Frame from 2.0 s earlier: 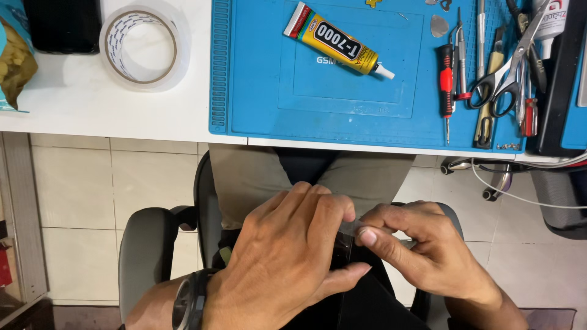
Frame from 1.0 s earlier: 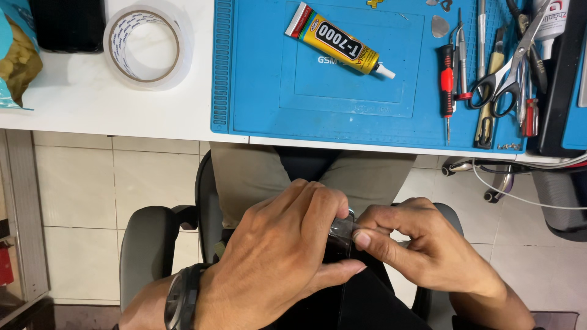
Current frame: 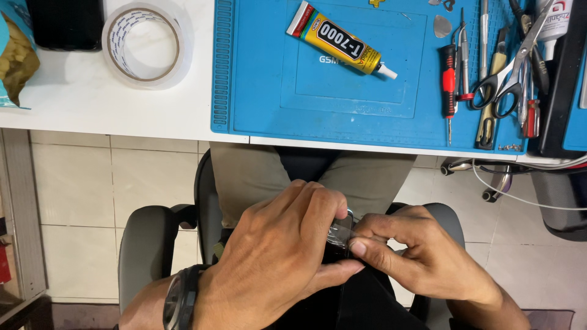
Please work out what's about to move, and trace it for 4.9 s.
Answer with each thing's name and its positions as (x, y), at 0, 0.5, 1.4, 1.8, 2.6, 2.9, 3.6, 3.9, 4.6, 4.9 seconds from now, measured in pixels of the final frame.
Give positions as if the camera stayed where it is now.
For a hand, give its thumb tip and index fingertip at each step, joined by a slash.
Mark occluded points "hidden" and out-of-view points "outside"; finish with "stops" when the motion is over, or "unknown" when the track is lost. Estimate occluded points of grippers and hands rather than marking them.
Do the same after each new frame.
black smartphone with cracked glass: (335, 244) (334, 246) (289, 229) (289, 225) (286, 226) (283, 226) (281, 226) (277, 225) (282, 224) (296, 232)
thin clear plastic strip: (347, 237) (345, 241) (311, 197) (312, 201) (309, 216) (305, 222) (302, 233) (299, 239) (310, 219) (316, 219)
left hand: (353, 263)/(334, 223) (355, 267)/(332, 223) (321, 244)/(298, 181) (305, 187)/(303, 182) (297, 189)/(297, 183) (302, 204)/(291, 183) (300, 203)/(283, 181) (293, 200)/(274, 180) (262, 193)/(247, 187) (273, 256)/(281, 204)
right hand: (356, 249)/(365, 261) (354, 253)/(370, 266) (318, 202)/(320, 215) (319, 208)/(322, 222) (314, 222)/(320, 237) (311, 230)/(322, 245) (309, 241)/(319, 256) (307, 247)/(319, 262) (313, 229)/(304, 225) (323, 231)/(311, 229)

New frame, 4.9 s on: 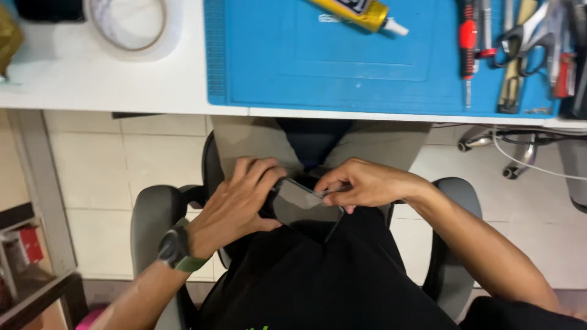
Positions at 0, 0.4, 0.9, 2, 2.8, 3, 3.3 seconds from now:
thin clear plastic strip: (320, 195) (316, 198) (316, 198) (323, 201) (327, 205) (331, 201) (333, 204)
left hand: (278, 234)/(285, 181) (274, 227)/(297, 196) (274, 230)/(300, 194) (279, 236)/(300, 196) (276, 239)/(295, 200) (276, 237)/(290, 198) (276, 240)/(288, 197)
right hand: (328, 207)/(315, 205) (326, 205)/(326, 208) (322, 200)/(334, 205) (331, 202)/(345, 210) (337, 208)/(347, 216) (341, 205)/(344, 213) (344, 208)/(349, 222)

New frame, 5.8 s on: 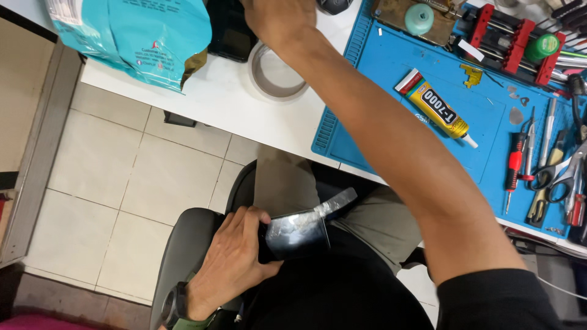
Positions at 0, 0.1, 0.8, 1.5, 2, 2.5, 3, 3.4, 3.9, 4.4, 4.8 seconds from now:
black smartphone with cracked glass: (292, 233) (293, 243) (317, 256) (316, 261) (322, 263) (328, 263) (324, 263) (366, 247) (397, 234) (389, 245) (390, 251)
thin clear plastic strip: (334, 204) (337, 213) (349, 249) (351, 259) (355, 270) (361, 270) (355, 272) (383, 236) (408, 215) (400, 229) (401, 235)
left hand: (279, 264)/(265, 229) (278, 271)/(268, 235) (293, 277)/(306, 246) (291, 281)/(306, 250) (293, 288)/(308, 250) (298, 288)/(315, 249) (295, 289)/(310, 249) (353, 278)/(380, 220) (410, 258)/(399, 213) (400, 269)/(391, 227) (400, 274)/(391, 232)

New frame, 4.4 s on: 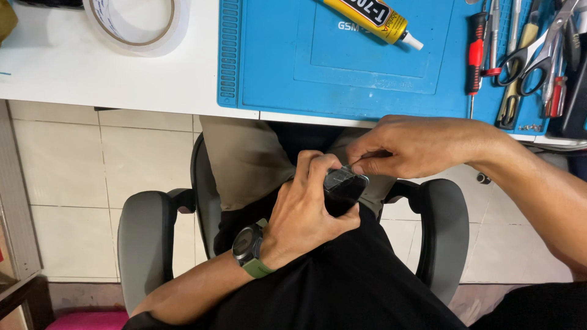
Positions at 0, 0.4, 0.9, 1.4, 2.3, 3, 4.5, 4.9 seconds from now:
black smartphone with cracked glass: (339, 191) (341, 196) (331, 189) (320, 187) (315, 205) (307, 204) (300, 200) (301, 199)
thin clear plastic strip: (348, 171) (349, 177) (346, 171) (344, 170) (346, 180) (331, 186) (323, 190) (323, 191)
left hand: (356, 214)/(337, 171) (356, 218)/(338, 176) (349, 209)/(327, 167) (341, 203)/(315, 162) (315, 170)/(323, 163) (306, 169)/(310, 163) (306, 171)/(296, 169) (305, 172)/(295, 170)
right hand: (354, 176)/(376, 186) (360, 181)/(376, 192) (356, 182)/(371, 190) (353, 183)/(357, 192) (358, 184)/(360, 195) (343, 193)/(344, 207) (332, 196)/(340, 211) (332, 196)/(340, 211)

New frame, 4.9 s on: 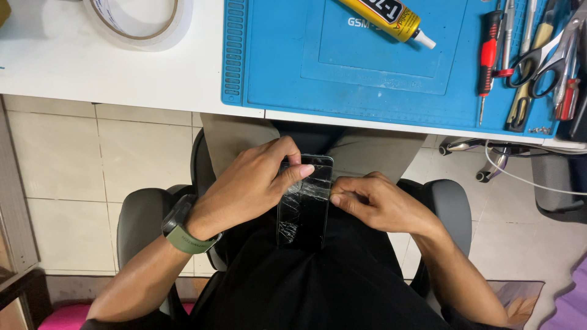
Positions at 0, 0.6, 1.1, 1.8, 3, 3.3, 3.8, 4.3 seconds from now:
thin clear plastic strip: (326, 192) (322, 198) (321, 200) (319, 196) (315, 214) (316, 223) (316, 228) (314, 230)
left hand: (308, 175)/(297, 172) (303, 176)/(292, 175) (303, 173)/(291, 172) (303, 163)/(288, 167) (297, 163)/(282, 168) (297, 163)/(283, 169) (296, 163)/(283, 169) (291, 163)/(280, 170)
right hand: (334, 198)/(342, 213) (331, 203)/(337, 219) (330, 207)/(334, 222) (324, 203)/(334, 215) (323, 223)/(336, 235) (324, 230)/(336, 243) (323, 235)/(336, 248) (322, 237)/(337, 250)

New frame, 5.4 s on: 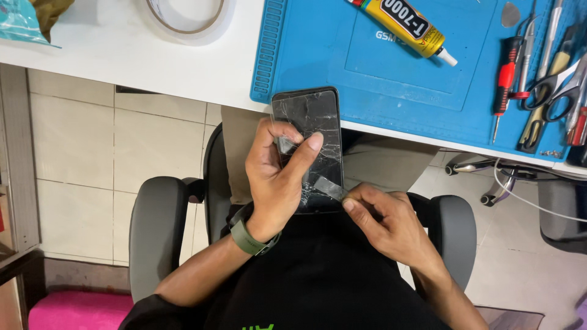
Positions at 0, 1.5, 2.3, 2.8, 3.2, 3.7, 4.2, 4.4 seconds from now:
black smartphone with cracked glass: (309, 151) (315, 122) (310, 119) (311, 119) (311, 118) (315, 117) (267, 83) (228, 86)
thin clear plastic strip: (338, 192) (351, 176) (343, 175) (339, 174) (337, 177) (322, 189) hidden hidden
left hand: (321, 142)/(298, 147) (317, 114)/(299, 125) (309, 111)/(292, 123) (308, 111)/(292, 119) (309, 109)/(294, 118) (313, 105)/(296, 120) (245, 66)/(238, 91) (198, 76)/(194, 100)
right hand: (348, 207)/(345, 217) (357, 198)/(353, 206) (350, 196)/(345, 208) (346, 198)/(342, 207) (343, 199)/(338, 209) (331, 202)/(328, 213) (554, 106)/outside (547, 129)/(543, 109)

